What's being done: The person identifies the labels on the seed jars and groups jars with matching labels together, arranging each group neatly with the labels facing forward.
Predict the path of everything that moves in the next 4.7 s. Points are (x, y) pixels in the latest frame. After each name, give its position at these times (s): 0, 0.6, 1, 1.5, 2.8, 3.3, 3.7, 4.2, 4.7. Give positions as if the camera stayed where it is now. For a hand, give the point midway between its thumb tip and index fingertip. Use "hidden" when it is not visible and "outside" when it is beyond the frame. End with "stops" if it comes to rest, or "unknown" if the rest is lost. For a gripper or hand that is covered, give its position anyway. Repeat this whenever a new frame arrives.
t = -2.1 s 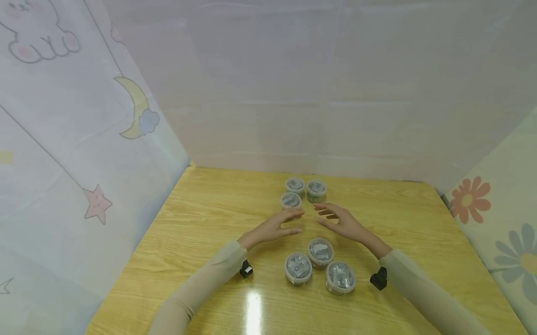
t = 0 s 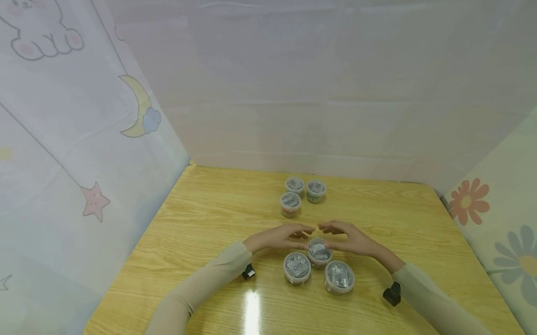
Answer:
clear seed jar with red label: (319, 253) (319, 253) (319, 253) (320, 253) (315, 243) (311, 238) (308, 235) (305, 228) (305, 225)
left hand: (317, 240) (317, 244) (317, 245) (319, 247) (315, 236) (313, 234) (312, 231) (308, 223) (307, 219)
right hand: (328, 236) (331, 243) (331, 248) (331, 250) (327, 239) (323, 234) (321, 231) (316, 226) (314, 222)

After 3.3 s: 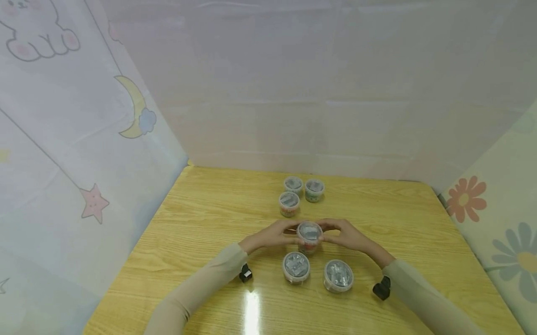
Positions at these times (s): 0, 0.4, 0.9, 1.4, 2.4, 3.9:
clear seed jar with red label: (310, 237) (307, 234) (304, 227) (304, 224) (303, 216) (305, 207)
left hand: (312, 233) (311, 230) (307, 222) (306, 218) (304, 213) (304, 206)
right hand: (322, 233) (320, 230) (315, 225) (313, 221) (313, 216) (319, 207)

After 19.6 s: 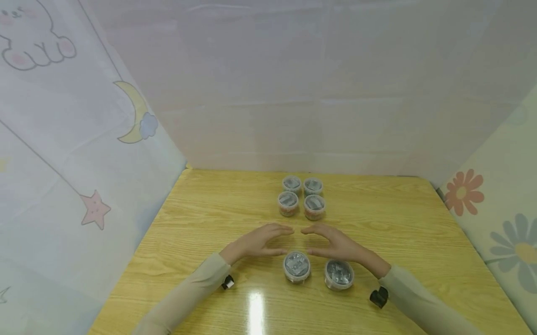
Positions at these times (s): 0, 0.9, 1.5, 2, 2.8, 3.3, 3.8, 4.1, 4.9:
clear seed jar with dark label: (296, 267) (296, 267) (296, 266) (296, 266) (297, 259) (297, 252) (298, 245) (300, 241) (302, 234)
left hand: (295, 244) (295, 255) (296, 263) (296, 265) (296, 258) (298, 250) (300, 243) (302, 239) (306, 231)
right hand: (311, 243) (309, 256) (309, 263) (308, 266) (307, 258) (309, 250) (311, 243) (313, 239) (313, 232)

